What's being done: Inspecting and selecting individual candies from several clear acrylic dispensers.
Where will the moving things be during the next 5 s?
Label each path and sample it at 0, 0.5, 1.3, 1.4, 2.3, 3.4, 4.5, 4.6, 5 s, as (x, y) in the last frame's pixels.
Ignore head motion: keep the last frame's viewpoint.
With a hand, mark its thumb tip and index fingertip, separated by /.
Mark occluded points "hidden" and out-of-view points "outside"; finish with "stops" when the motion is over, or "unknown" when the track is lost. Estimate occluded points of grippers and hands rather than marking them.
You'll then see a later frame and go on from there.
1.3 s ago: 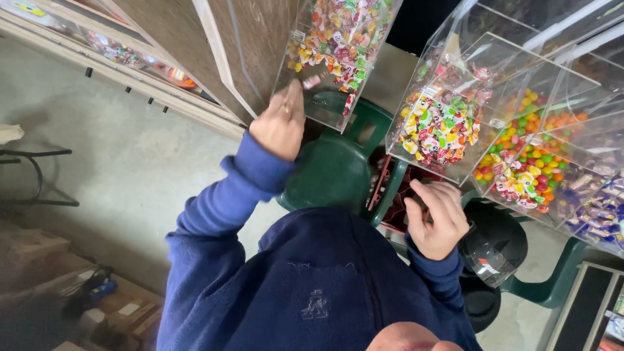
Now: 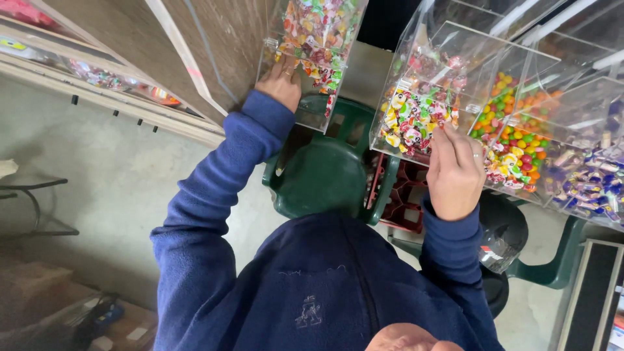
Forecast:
orange candy in white wrapper: hidden (282, 76) (428, 164) (456, 144) hidden hidden hidden hidden hidden
left hand: (290, 84)/(290, 78) (284, 109)/(288, 88) (336, 218)/(353, 202) (331, 214)/(347, 200) (328, 89)/(330, 88) (344, 193)/(352, 184) (315, 121)/(313, 119) (313, 121)/(310, 120) (296, 114)/(291, 115)
right hand: (437, 142)/(437, 129) (413, 187)/(419, 180) (431, 176)/(438, 171) (455, 154)/(465, 149) (426, 180)/(431, 173) (380, 217)/(388, 206) (339, 156)/(335, 137) (329, 144)/(322, 126) (328, 136)/(323, 125)

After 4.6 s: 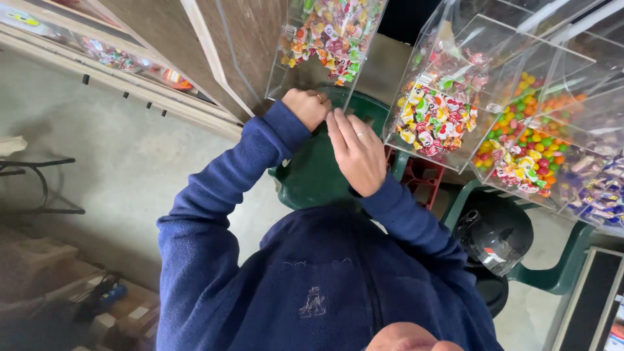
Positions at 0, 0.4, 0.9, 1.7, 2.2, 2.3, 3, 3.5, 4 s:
left hand: (322, 111)/(320, 110) (306, 102)/(301, 103) (293, 110)/(290, 107) (293, 134)/(292, 114) (296, 95)/(291, 99) (295, 94)/(291, 100) (260, 191)/(264, 186) (303, 84)/(300, 78) (313, 63)/(306, 61)
right hand: (338, 135)/(333, 117) (337, 127)/(333, 115) (334, 127)/(331, 117) (333, 124)/(328, 116) (334, 125)/(330, 115) (334, 125)/(330, 115) (326, 140)/(323, 129) (352, 200)/(373, 220) (368, 200)/(387, 224)

